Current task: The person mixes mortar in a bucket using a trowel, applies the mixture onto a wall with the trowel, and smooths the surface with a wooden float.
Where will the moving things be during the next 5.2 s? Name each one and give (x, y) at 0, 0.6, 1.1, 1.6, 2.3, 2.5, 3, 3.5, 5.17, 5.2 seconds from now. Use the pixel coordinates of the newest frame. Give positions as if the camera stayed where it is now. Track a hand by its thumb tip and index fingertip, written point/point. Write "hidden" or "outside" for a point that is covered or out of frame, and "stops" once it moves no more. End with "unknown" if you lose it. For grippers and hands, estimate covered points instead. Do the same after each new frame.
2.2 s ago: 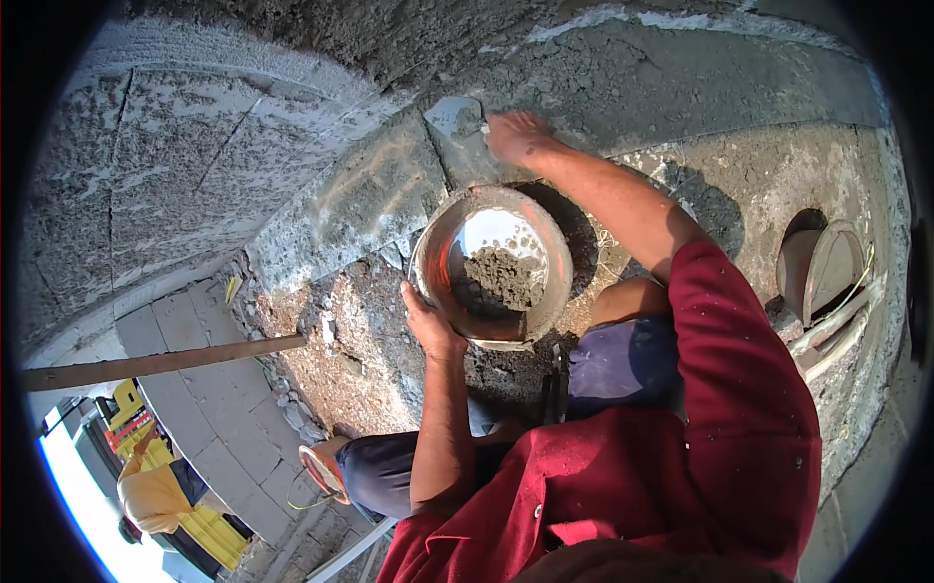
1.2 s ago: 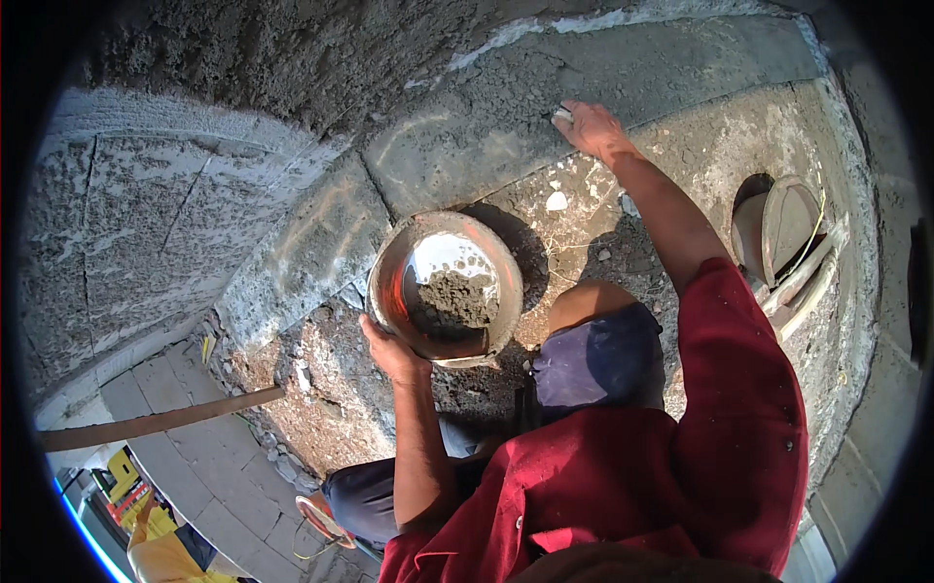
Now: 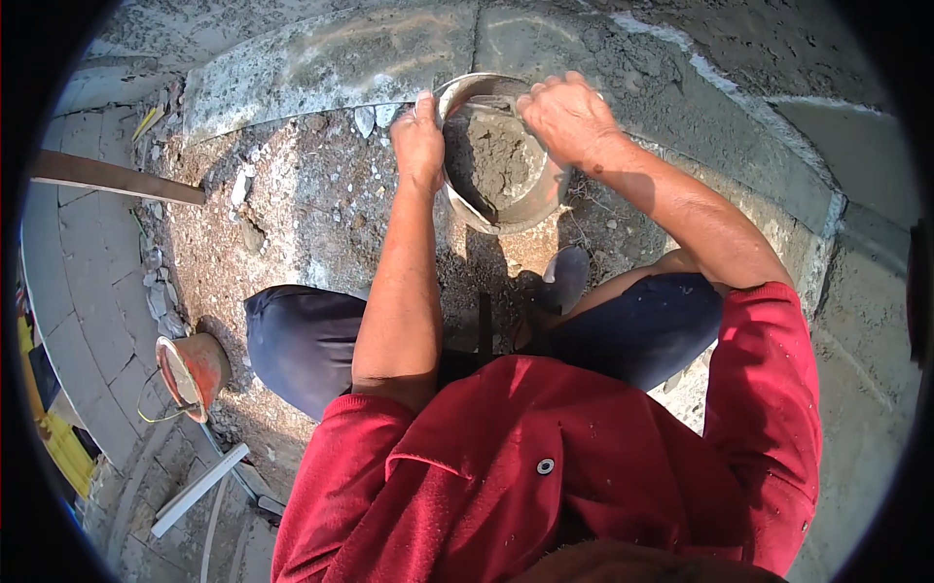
metal trowel: (499, 105) (523, 184) (494, 189) (495, 163) (529, 116) (526, 194) (487, 177) (466, 127) (478, 159) (471, 138)
left hand: (417, 97)/(438, 116) (417, 101)/(440, 122) (411, 108)/(435, 123) (405, 115)/(428, 128) (415, 106)/(438, 129) (417, 107)/(440, 125) (405, 114)/(431, 126) stops
right hand: (549, 129)/(540, 116) (558, 189)/(562, 168) (519, 188)/(519, 168) (536, 168)/(529, 152) (565, 137)/(570, 131) (537, 206)/(555, 200) (529, 184)/(533, 174) (522, 117)/(523, 104) (527, 171)/(529, 169) (529, 148)/(529, 146)

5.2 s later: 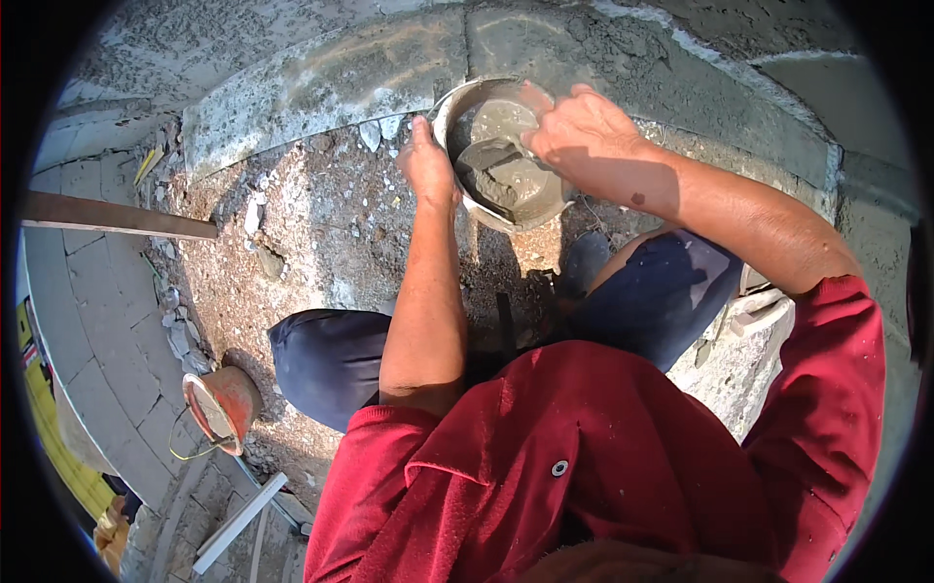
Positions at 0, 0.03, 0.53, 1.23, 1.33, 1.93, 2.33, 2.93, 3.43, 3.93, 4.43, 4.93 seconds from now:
metal trowel: (499, 152) (490, 131) (521, 177) (523, 154) (516, 164) (509, 180) (512, 182) (515, 178) (526, 107) (514, 155) (493, 166) (519, 97)
right hand: (548, 158)/(549, 156) (547, 135)/(546, 134) (550, 195)/(560, 197) (560, 168)/(559, 160) (559, 177)/(557, 166) (556, 190)/(545, 175) (565, 191)/(551, 178) (551, 184)/(535, 167) (573, 134)/(565, 124) (546, 170)/(556, 180) (547, 174)/(546, 180) (573, 109)/(560, 102)

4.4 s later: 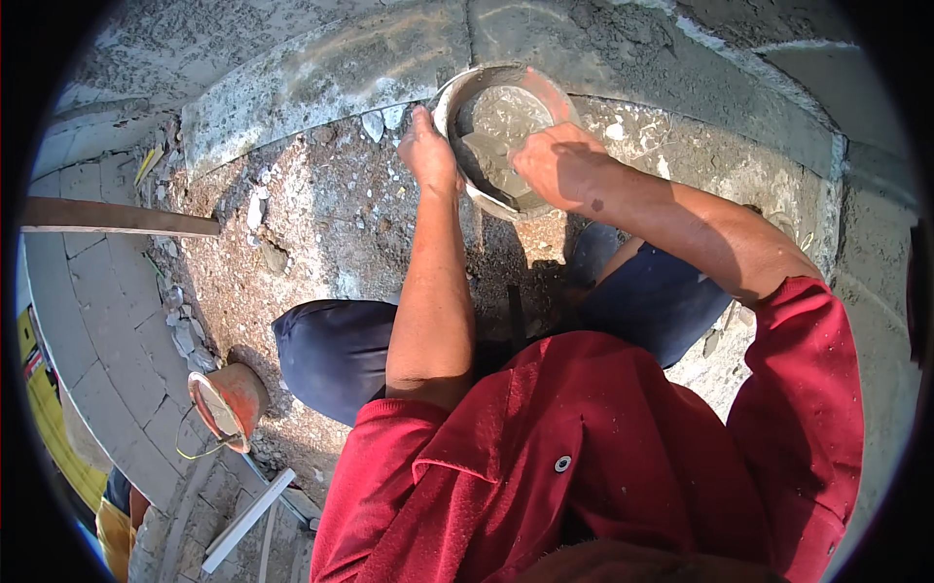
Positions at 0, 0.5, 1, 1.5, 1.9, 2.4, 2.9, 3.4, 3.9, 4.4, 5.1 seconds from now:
mortar-stained orange bucket: (505, 140) (506, 139) (493, 132) (503, 147) (524, 164) (681, 250) hidden hidden hidden hidden hidden
metal trowel: (496, 154) (521, 84) (513, 86) (504, 88) (572, 64) hidden hidden hidden hidden hidden hidden
left hand: (417, 107)/(445, 112) (408, 110)/(435, 116) (545, 96)/(529, 84) (471, 180)/(475, 185) (511, 231)/(502, 213) outside/(503, 479) unknown
right hand: (553, 162)/(552, 168) (577, 95)/(563, 88) (567, 160)/(561, 136) (561, 104)/(556, 102) (639, 104)/(622, 98) unknown

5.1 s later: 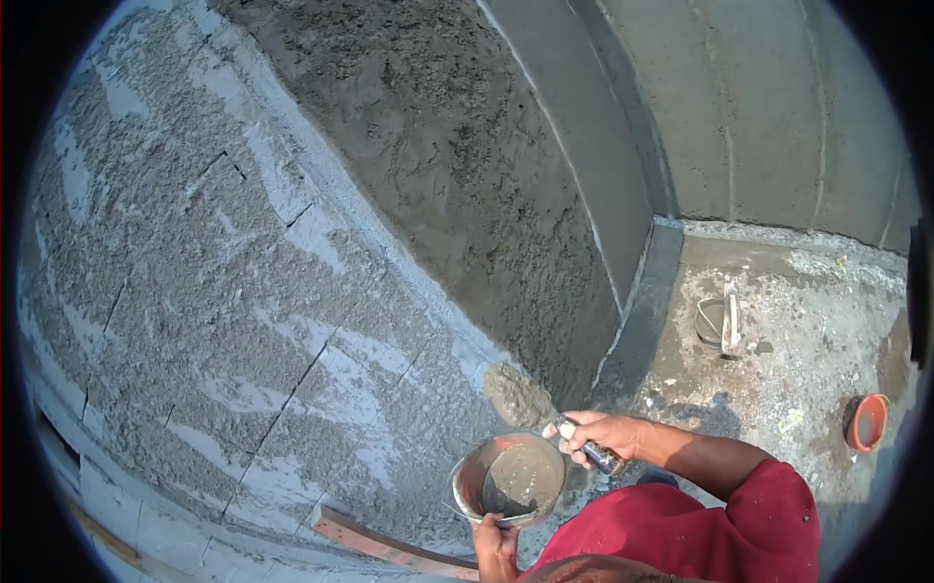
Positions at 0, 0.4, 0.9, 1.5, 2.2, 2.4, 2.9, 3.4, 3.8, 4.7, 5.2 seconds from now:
mortar-stained orange bucket: (509, 480) (467, 547) (470, 567) (491, 469) (484, 508) (476, 530) (480, 529) (494, 446) (515, 444) (484, 541) (495, 473)
metal trowel: (534, 405) (758, 155) (450, 326) (518, 480) (559, 261) (712, 93) (507, 130) (506, 424) (530, 448) (734, 220) (503, 441)
left hand: (502, 517)/(485, 499) (464, 567)/(466, 557) outside/(466, 575) (495, 508)/(468, 490) (478, 537)/(473, 525) (476, 536)/(469, 523) (479, 536)/(469, 525) (495, 487)/(471, 475) (511, 482)/(487, 469) (477, 570)/(472, 565) (490, 514)/(466, 503)
right hand: (573, 444)/(553, 433) (717, 186)/(730, 169) (499, 351)/(487, 332) (547, 482)/(541, 472) (586, 321)/(568, 296) (682, 135)/(692, 112) (541, 192)/(538, 172) (550, 423)/(533, 419) (574, 440)/(568, 442) (669, 230)/(690, 227) (546, 434)/(529, 425)

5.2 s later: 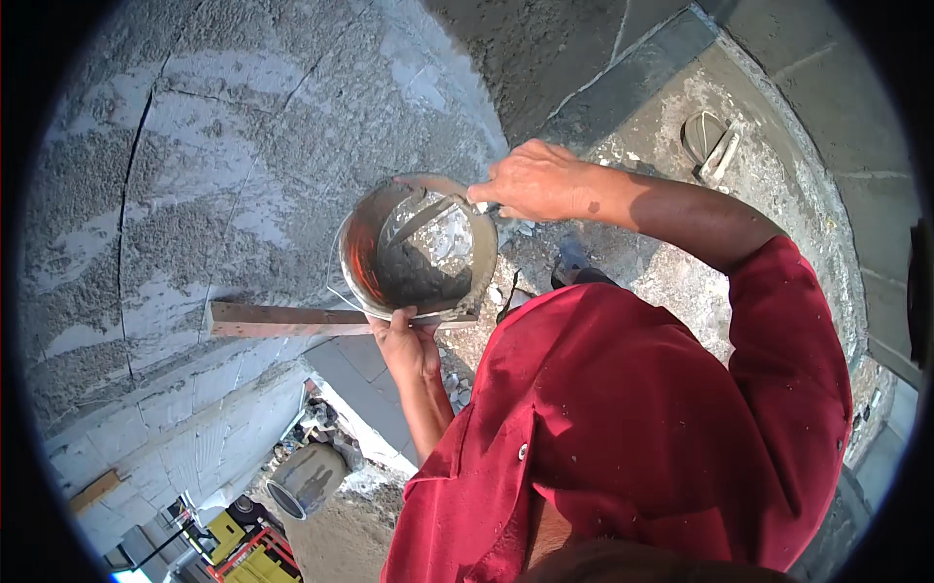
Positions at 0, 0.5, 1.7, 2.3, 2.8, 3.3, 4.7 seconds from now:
mortar-stained orange bucket: (417, 249) (459, 234) (380, 336) (399, 274) (412, 259) (389, 315) (477, 209)
metal trowel: (436, 214) (484, 252) (347, 129) (431, 285) (457, 212) hidden (499, 223)
left hand: (410, 315)/(378, 291) (447, 295)/(415, 260) (379, 389)/(356, 366) (397, 326)/(363, 296) (398, 310)/(379, 285) (377, 343)/(379, 331) (452, 274)/(423, 235)
right hand: (500, 218)/(478, 197) (547, 272)/(531, 255) (405, 179)/(399, 140) (467, 295)/(459, 271) (511, 265)/(481, 237) (861, 103)/(873, 120) (558, 252)/(535, 244)

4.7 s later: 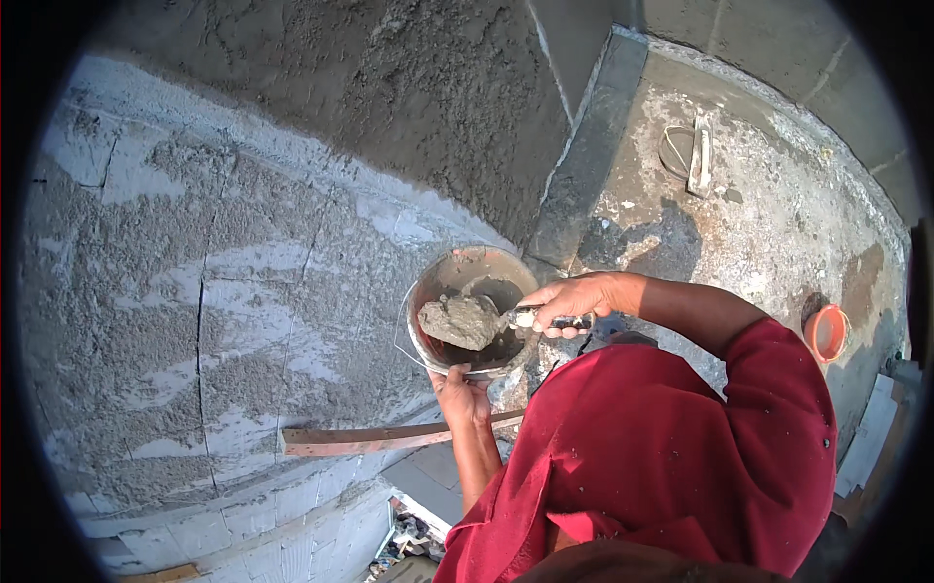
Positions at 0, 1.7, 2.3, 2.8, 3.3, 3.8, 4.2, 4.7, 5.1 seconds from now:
mortar-stained orange bucket: (474, 312) (407, 395) (421, 392) (415, 383) (415, 388) (409, 386) (414, 383) (416, 387) (434, 385)
metal trowel: (483, 321) (424, 371) (433, 393) (429, 353) (403, 365) (437, 380) (435, 388) (427, 376) (441, 405)
left hand: (466, 370)/(438, 345) (404, 438)/(381, 419) (418, 435)/(396, 409) (409, 423)/(386, 397) (412, 430)/(387, 400) (409, 429)/(383, 399) (411, 425)/(388, 395) (413, 428)/(390, 398) (427, 428)/(404, 398)
right hand: (536, 329)/(521, 328) (461, 386)/(443, 368) (480, 394)/(465, 375) (467, 343)/(456, 335) (444, 366)/(436, 364) (466, 394)/(451, 372) (461, 392)/(448, 367) (473, 393)/(459, 370) (484, 428)/(480, 410)

